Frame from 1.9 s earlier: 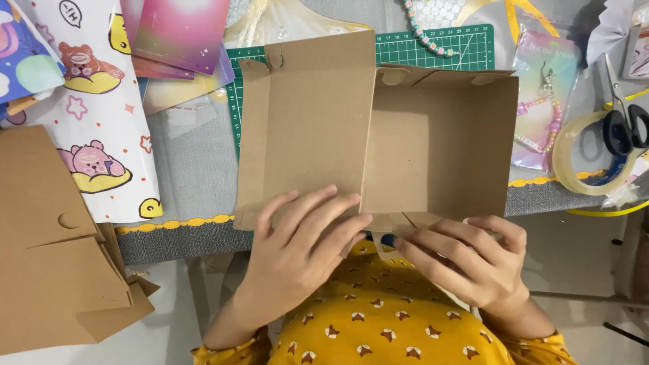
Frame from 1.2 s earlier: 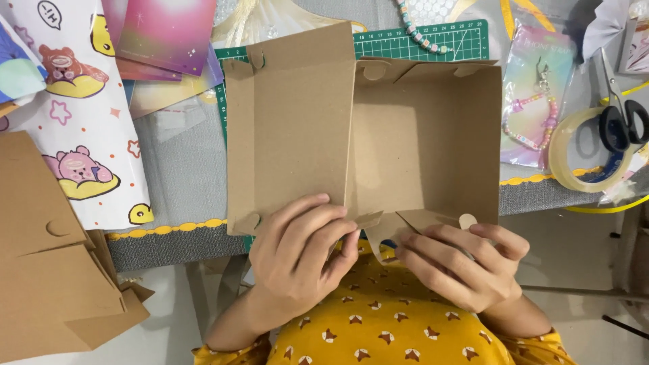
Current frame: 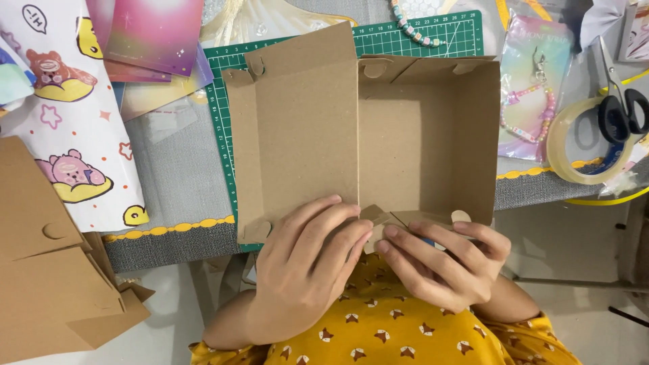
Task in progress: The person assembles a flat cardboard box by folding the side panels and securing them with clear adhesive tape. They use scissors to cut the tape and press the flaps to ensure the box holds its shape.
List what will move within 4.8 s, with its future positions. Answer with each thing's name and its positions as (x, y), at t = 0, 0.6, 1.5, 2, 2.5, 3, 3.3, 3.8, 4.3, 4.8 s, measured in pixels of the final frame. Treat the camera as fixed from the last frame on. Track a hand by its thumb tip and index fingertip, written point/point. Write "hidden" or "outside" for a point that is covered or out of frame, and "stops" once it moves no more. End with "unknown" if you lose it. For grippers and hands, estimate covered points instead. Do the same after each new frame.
brown cardboard box with hinged lid: (360, 137) (364, 138) (363, 139) (360, 139) (357, 135) (355, 138) (349, 136) (345, 139) (355, 134) (348, 134)
left hand: (365, 226)/(360, 224) (371, 230)/(366, 224) (373, 228)/(378, 223) (372, 227)/(375, 224) (373, 218)/(359, 226) (361, 223)/(353, 235) (369, 219)/(362, 232) (377, 220)/(365, 228) (388, 244)/(366, 223) (358, 219)/(363, 232)
right hand: (391, 238)/(387, 247) (394, 241)/(403, 260) (387, 240)/(392, 260) (382, 233)/(386, 245) (384, 231)/(390, 250) (390, 234)/(385, 246) (402, 245)/(382, 240) (397, 262)/(381, 253) (399, 252)/(390, 238) (400, 240)/(389, 236)

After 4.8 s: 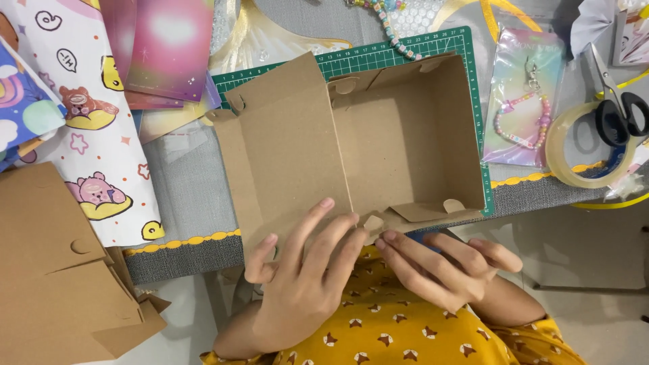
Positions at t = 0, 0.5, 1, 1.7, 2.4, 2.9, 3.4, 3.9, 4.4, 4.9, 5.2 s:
brown cardboard box with hinged lid: (343, 148) (339, 151) (347, 151) (347, 157) (354, 158) (333, 181) (369, 160) (364, 182) (372, 176) (382, 169) (381, 169)
left hand: (355, 227)/(360, 240) (364, 236)/(361, 241) (369, 223)/(372, 239) (370, 232)/(372, 243) (359, 237)/(370, 247) (267, 262)/(226, 227) (275, 275)/(270, 270) (295, 324)/(299, 313) (311, 311)/(307, 299) (320, 302)/(317, 292) (324, 297)/(320, 290)
right hand: (396, 247)/(386, 243) (397, 234)/(402, 230) (397, 234)/(405, 239) (412, 241)/(394, 231) (393, 260)/(401, 244) (455, 227)/(473, 202) (408, 236)/(424, 220) (357, 299)/(352, 314) (348, 304)/(351, 319) (346, 299)/(349, 293) (343, 293)/(347, 288)

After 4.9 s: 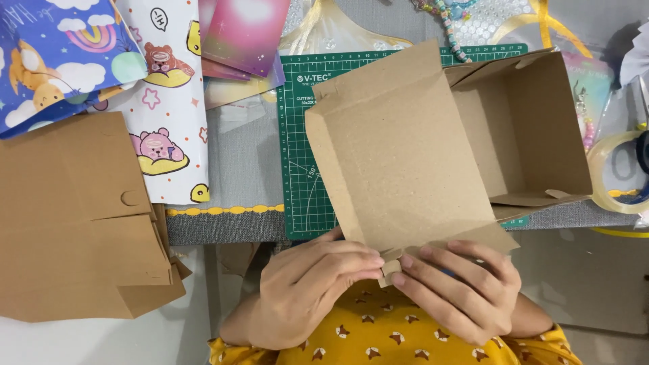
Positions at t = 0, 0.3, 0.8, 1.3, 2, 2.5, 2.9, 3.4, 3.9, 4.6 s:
brown cardboard box with hinged lid: (456, 154) (455, 154) (457, 154) (462, 151) (463, 146) (462, 143) (460, 142) (450, 144) (419, 170) (452, 156)
left hand: (378, 274)/(377, 263) (383, 269)/(380, 262) (383, 271)/(384, 263) (389, 267)/(383, 260) (385, 254)/(384, 245) (379, 256)/(373, 249) (371, 255)/(371, 251) (367, 261)/(374, 268) (308, 193)/(313, 194) (450, 279)/(453, 275)
right hand: (395, 278)/(401, 271) (392, 272)/(399, 267) (398, 277)/(401, 269) (389, 277)/(397, 286) (392, 272)/(390, 274) (399, 269)/(401, 265) (396, 244)/(399, 231) (397, 249)/(380, 249) (451, 289)/(449, 310) (484, 297)/(477, 273)

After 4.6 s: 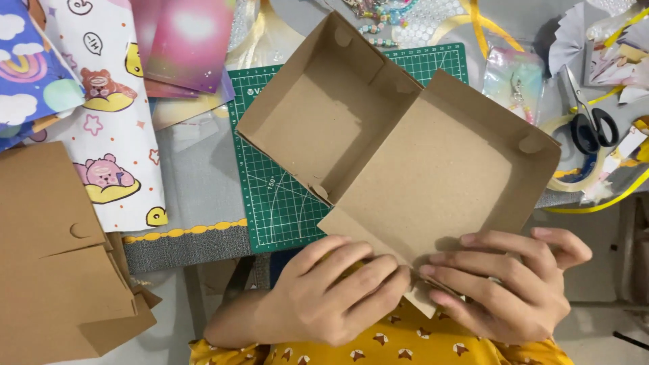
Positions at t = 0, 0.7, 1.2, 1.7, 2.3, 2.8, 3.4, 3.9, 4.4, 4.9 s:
brown cardboard box with hinged lid: (390, 157) (363, 136) (351, 135) (349, 133) (345, 133) (347, 132) (344, 132) (343, 135) (345, 153) (351, 195)
left hand: (397, 276)/(403, 272) (446, 215)/(451, 217) (439, 204)/(449, 214) (424, 198)/(437, 207) (433, 204)/(438, 211) (436, 200)/(441, 209) (447, 200)/(445, 205) (436, 206)/(432, 222) (436, 213)/(439, 213) (210, 238)/(249, 227)
right hand: (435, 289)/(429, 266) (478, 227)/(469, 229) (463, 229)/(465, 229) (452, 230)/(454, 229) (450, 225)/(450, 236) (450, 220)/(451, 224) (448, 218)/(456, 222) (447, 217)/(462, 222) (455, 214)/(452, 219) (489, 163)/(467, 175)

